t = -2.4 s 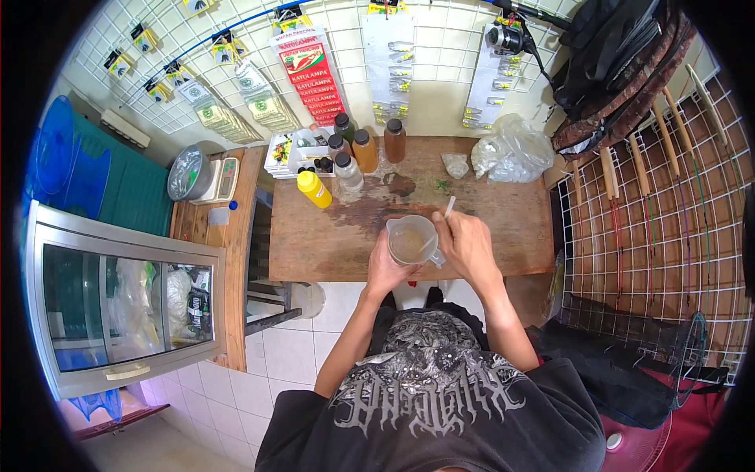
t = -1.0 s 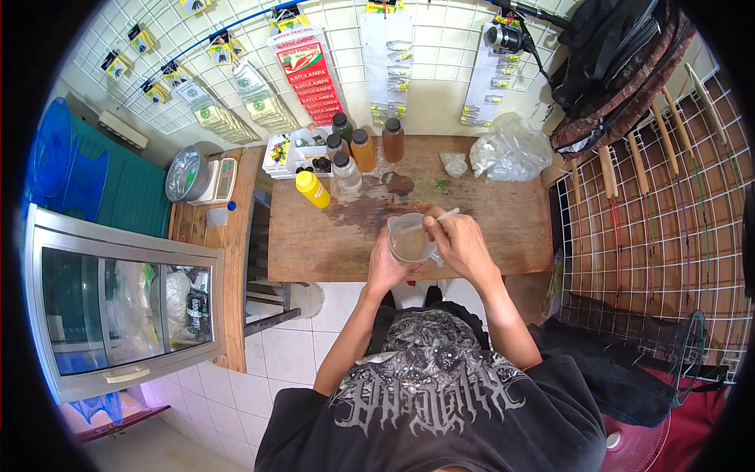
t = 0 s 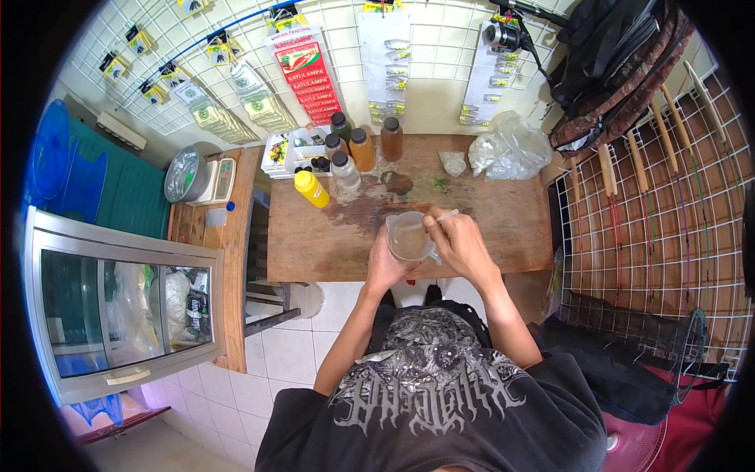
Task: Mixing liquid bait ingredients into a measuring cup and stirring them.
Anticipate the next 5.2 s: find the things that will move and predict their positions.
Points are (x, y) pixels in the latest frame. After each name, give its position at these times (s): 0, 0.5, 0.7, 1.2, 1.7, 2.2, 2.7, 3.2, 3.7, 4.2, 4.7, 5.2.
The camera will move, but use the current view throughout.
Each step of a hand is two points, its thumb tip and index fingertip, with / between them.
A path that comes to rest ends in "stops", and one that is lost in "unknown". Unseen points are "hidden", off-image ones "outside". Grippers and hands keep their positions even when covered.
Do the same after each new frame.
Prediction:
right hand: (430, 217)/(437, 223) (429, 219)/(435, 226) (430, 219)/(436, 225) (430, 219)/(435, 222) (429, 218)/(437, 221) (427, 223)/(434, 227) (427, 222)/(434, 226) (420, 230)/(427, 233) (421, 227)/(427, 231) (425, 222)/(431, 226) (429, 216)/(434, 219) (424, 221)/(431, 225)

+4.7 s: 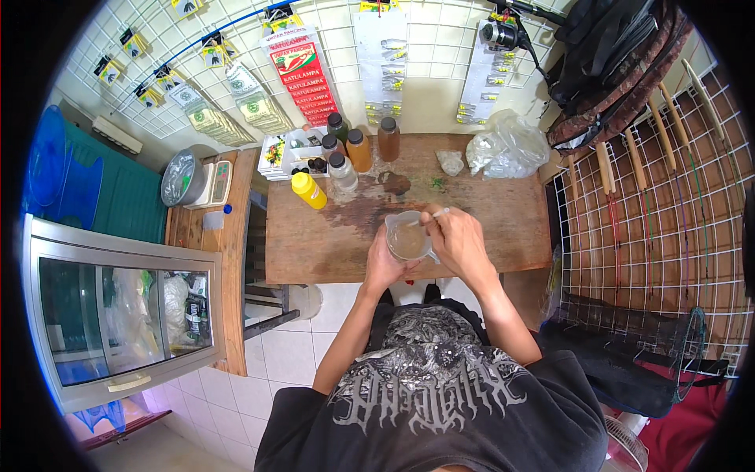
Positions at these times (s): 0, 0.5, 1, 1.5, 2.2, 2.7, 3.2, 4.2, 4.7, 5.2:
translucent stirring rod: (427, 219) (430, 220) (431, 224) (428, 225) (431, 220) (433, 223) (432, 225) (427, 230) (429, 233) (425, 246)
right hand: (428, 217)/(432, 220) (422, 222)/(429, 226) (424, 222)/(429, 227) (425, 218)/(432, 226) (427, 216)/(435, 223) (426, 221)/(431, 225) (424, 223)/(431, 229) (422, 226)/(429, 232) (425, 232)/(430, 235) (421, 257)/(426, 252)

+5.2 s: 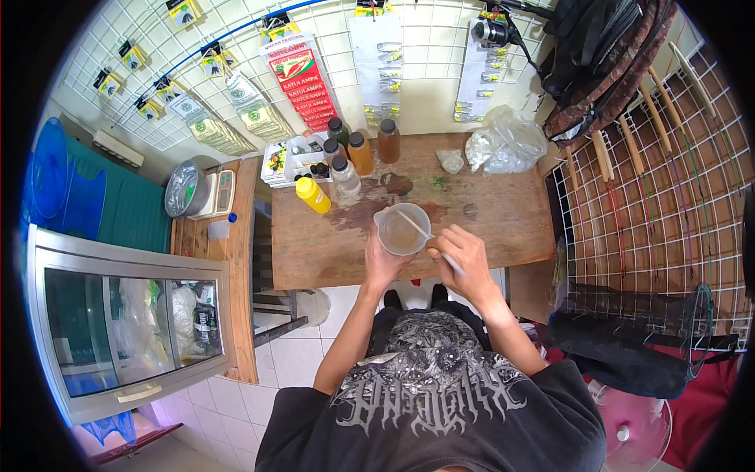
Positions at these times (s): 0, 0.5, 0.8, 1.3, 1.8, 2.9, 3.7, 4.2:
clear plastic measuring cup: (402, 230) (413, 240) (424, 215) (436, 179) stops
translucent stirring rod: (432, 242) (447, 251) (474, 226) (457, 196) (444, 186) (440, 181) stops
yellow squeeze bottle: (314, 197) (314, 197) (314, 197) (314, 197) (314, 197) (312, 198) (415, 229) (412, 221)
yellow bottle cap: (303, 185) (303, 185) (303, 185) (303, 185) (303, 185) (302, 188) (437, 210) (468, 198)
left hand: (417, 251)/(387, 214) (423, 264)/(404, 226) (434, 243)/(413, 210) (444, 210)/(421, 184) (442, 220)/(416, 188) (313, 208)/(286, 215) (414, 256)/(406, 229) (419, 246)/(407, 226)
right hand: (428, 252)/(432, 248) (450, 261)/(451, 260) (485, 241)/(483, 240) (468, 245)/(462, 229) (465, 246)/(451, 230) (465, 233)/(453, 222) (431, 226)/(439, 222) (455, 227)/(457, 211)

